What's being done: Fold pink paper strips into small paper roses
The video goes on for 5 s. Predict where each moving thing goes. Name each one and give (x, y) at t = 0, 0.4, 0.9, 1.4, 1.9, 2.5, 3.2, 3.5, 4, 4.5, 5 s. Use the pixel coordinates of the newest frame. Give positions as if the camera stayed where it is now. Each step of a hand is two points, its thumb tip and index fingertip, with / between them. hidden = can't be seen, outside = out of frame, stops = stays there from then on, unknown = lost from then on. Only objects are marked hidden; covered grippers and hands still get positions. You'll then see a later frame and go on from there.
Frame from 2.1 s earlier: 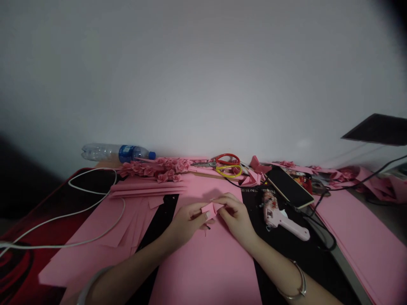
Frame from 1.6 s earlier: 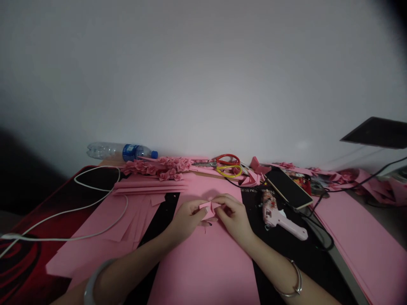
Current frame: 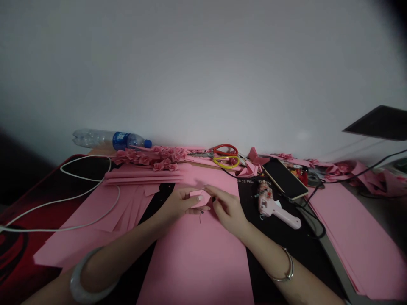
small folded pink paper: (200, 198) (203, 207) (204, 207) (205, 207) (203, 199) (205, 194) (204, 193) (203, 193) (201, 191) (205, 175) (202, 173)
left hand: (206, 197)/(208, 194) (210, 208)/(208, 211) (208, 207)/(209, 209) (206, 207)/(208, 193) (200, 196)/(200, 190) (199, 195)/(203, 196) (195, 197)/(205, 191) (195, 196)/(204, 190) (195, 193)/(202, 183) (201, 171)/(203, 167) (196, 173)/(198, 169)
right hand: (216, 200)/(204, 188) (208, 201)/(216, 213) (207, 199)/(219, 211) (207, 199)/(217, 210) (208, 195)/(210, 201) (209, 199)/(206, 202) (209, 200)/(206, 203) (209, 200)/(206, 203) (204, 190)/(208, 198) (206, 166)/(206, 175) (204, 172)/(203, 174)

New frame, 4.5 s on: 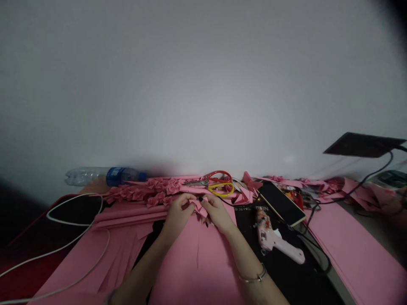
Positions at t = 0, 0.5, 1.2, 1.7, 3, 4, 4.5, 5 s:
left hand: (195, 205)/(197, 200) (190, 207)/(193, 202) (197, 204)/(199, 204) (196, 201)/(194, 212) (201, 209)/(198, 226) (202, 210)/(196, 227) (202, 210)/(197, 223) (202, 211)/(196, 224)
right hand: (201, 199)/(201, 208) (198, 207)/(198, 208) (206, 201)/(205, 203) (203, 208)/(200, 209) (202, 207)/(200, 211) (196, 217)/(200, 214) (200, 210)/(203, 211) (201, 210)/(203, 213)

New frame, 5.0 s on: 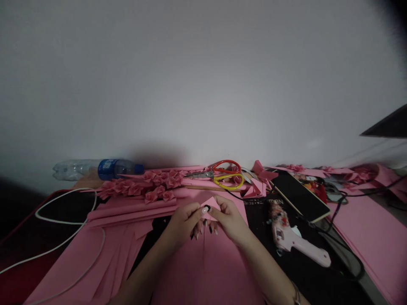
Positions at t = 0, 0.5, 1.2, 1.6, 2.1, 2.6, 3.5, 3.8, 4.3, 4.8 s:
small folded pink paper: (209, 208) (208, 207) (200, 203) (205, 208) (208, 205) (205, 203) (204, 202) (205, 203) (205, 209) (199, 208)
left hand: (207, 207)/(201, 222) (203, 205)/(197, 220) (196, 202)/(191, 215) (202, 208)/(201, 220) (202, 205)/(200, 214) (204, 203)/(206, 207) (205, 204)/(208, 207) (207, 206)/(206, 213) (211, 208)/(213, 208) (203, 202)/(201, 206)
right hand: (206, 207)/(208, 210) (208, 205)/(207, 210) (213, 200)/(217, 203) (206, 209)/(209, 222) (211, 202)/(209, 221) (209, 202)/(210, 213) (211, 208)/(206, 191) (216, 203)/(208, 192) (217, 205)/(212, 205) (214, 214)/(204, 206)

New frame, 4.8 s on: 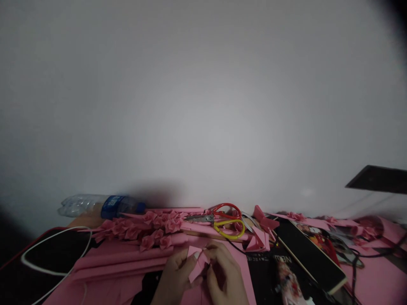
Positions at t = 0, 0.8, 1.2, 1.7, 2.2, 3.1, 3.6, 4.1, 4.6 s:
left hand: (202, 253)/(200, 259) (201, 251)/(200, 252) (207, 257)/(207, 256) (208, 262)/(205, 266) (207, 263)/(210, 263) (201, 252)/(202, 247) (199, 256)/(204, 247) (197, 259)/(201, 246) (193, 260)/(200, 249)
right hand: (214, 271)/(203, 259) (213, 267)/(203, 247) (208, 254)/(211, 267) (208, 257)/(213, 273) (209, 257)/(214, 273) (210, 252)/(216, 267) (205, 259)/(208, 277) stops

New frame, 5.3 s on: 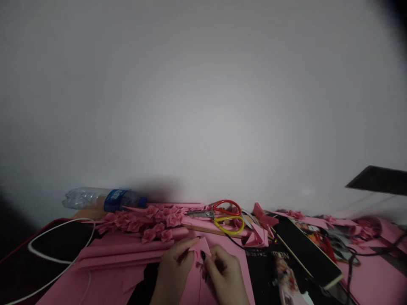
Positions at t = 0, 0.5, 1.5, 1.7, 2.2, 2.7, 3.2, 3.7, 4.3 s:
left hand: (191, 253)/(200, 240) (195, 237)/(198, 242) (204, 247)/(200, 266) (204, 248)/(200, 267) (203, 248)/(198, 268) (199, 242)/(194, 261) (199, 243)/(195, 258) (201, 243)/(199, 258) (204, 250)/(199, 260)
right hand: (203, 252)/(204, 269) (208, 247)/(207, 262) (209, 245)/(211, 260) (209, 246)/(211, 260) (209, 245)/(210, 260) (210, 248)/(213, 245) (204, 255)/(206, 262) (206, 253)/(209, 261) (207, 251)/(210, 261)

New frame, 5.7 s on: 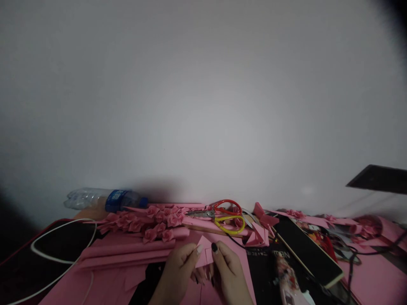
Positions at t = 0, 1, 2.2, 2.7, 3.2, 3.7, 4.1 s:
small folded pink paper: (205, 252) (203, 261) (201, 260) (204, 263) stops
left hand: (203, 246)/(202, 267) (205, 248)/(206, 263) (205, 246)/(208, 251) (207, 247)/(210, 262) (211, 256)/(209, 265) (210, 258)/(210, 269) (209, 259)/(211, 266)
right hand: (212, 246)/(214, 263) (209, 248)/(202, 248) (209, 249)/(212, 262) (210, 247)/(212, 258) (209, 247)/(214, 258) stops

